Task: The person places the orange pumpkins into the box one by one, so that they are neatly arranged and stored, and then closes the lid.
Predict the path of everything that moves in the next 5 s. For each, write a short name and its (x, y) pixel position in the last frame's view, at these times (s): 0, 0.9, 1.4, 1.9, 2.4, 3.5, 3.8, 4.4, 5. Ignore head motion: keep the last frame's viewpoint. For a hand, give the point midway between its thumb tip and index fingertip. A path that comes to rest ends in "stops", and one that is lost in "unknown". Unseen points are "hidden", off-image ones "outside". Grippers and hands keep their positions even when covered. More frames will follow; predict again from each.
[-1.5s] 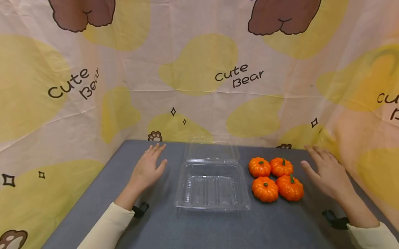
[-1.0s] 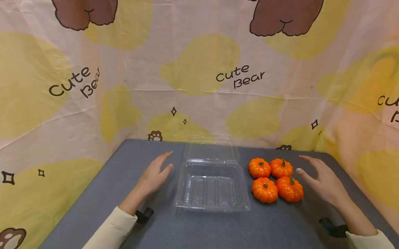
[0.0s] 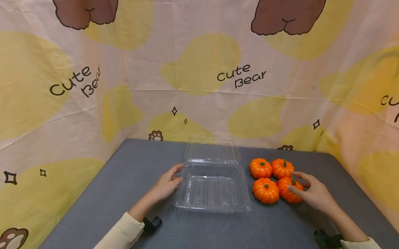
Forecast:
small orange pumpkin: (291, 190) (290, 189) (292, 185) (291, 175) (281, 168) (243, 171) (235, 174) (222, 183) (209, 189)
right hand: (287, 181) (286, 184) (289, 180) (288, 168) (277, 162) (239, 166) (232, 169) (218, 178) (204, 185)

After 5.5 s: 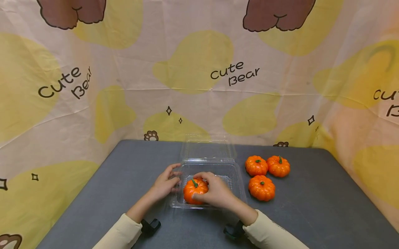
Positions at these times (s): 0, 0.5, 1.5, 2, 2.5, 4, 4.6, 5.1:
right hand: (190, 188) (186, 190) (187, 189) (191, 182) (200, 174) (248, 173) (253, 178) (252, 182)

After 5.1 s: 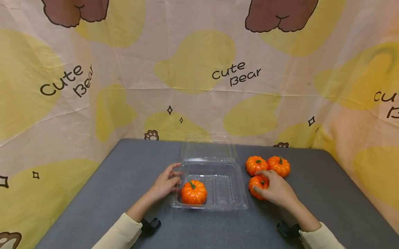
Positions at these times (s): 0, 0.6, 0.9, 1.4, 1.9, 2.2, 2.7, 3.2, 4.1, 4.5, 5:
small orange pumpkin: (261, 187) (259, 187) (256, 184) (255, 180) (254, 177) (250, 175) (239, 177) (227, 179) (218, 189) (218, 191) (218, 192)
right hand: (253, 182) (252, 181) (250, 178) (249, 174) (247, 170) (243, 171) (232, 172) (219, 175) (210, 186) (211, 188) (211, 191)

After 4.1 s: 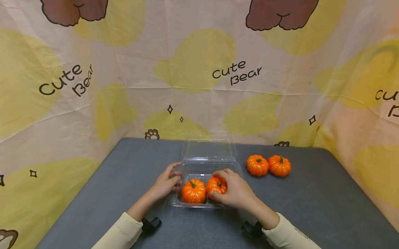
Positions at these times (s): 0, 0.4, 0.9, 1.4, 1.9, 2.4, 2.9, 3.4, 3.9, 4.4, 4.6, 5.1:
right hand: (210, 185) (211, 188) (211, 191) (211, 191) (210, 190) (212, 180) (220, 172) (229, 168) (244, 159) (262, 151) (270, 149) (282, 151)

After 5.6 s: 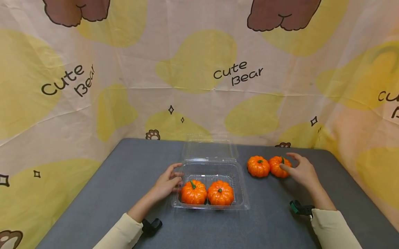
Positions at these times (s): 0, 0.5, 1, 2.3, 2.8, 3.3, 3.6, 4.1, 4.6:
small orange pumpkin: (280, 167) (280, 166) (280, 166) (284, 155) (273, 153) (262, 154) (256, 155) (249, 157) (241, 161)
right hand: (281, 160) (279, 163) (280, 164) (287, 154) (277, 152) (265, 153) (258, 154) (250, 157) (243, 161)

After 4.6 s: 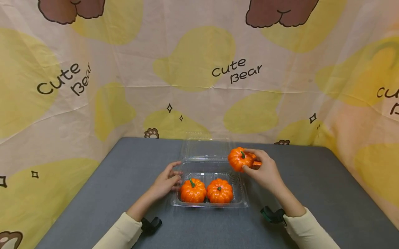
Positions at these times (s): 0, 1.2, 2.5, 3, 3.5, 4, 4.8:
small orange pumpkin: (241, 160) (229, 163) (225, 167) (224, 168) stops
right hand: (242, 159) (228, 164) (225, 168) (225, 166) (225, 168) (224, 169) (228, 166)

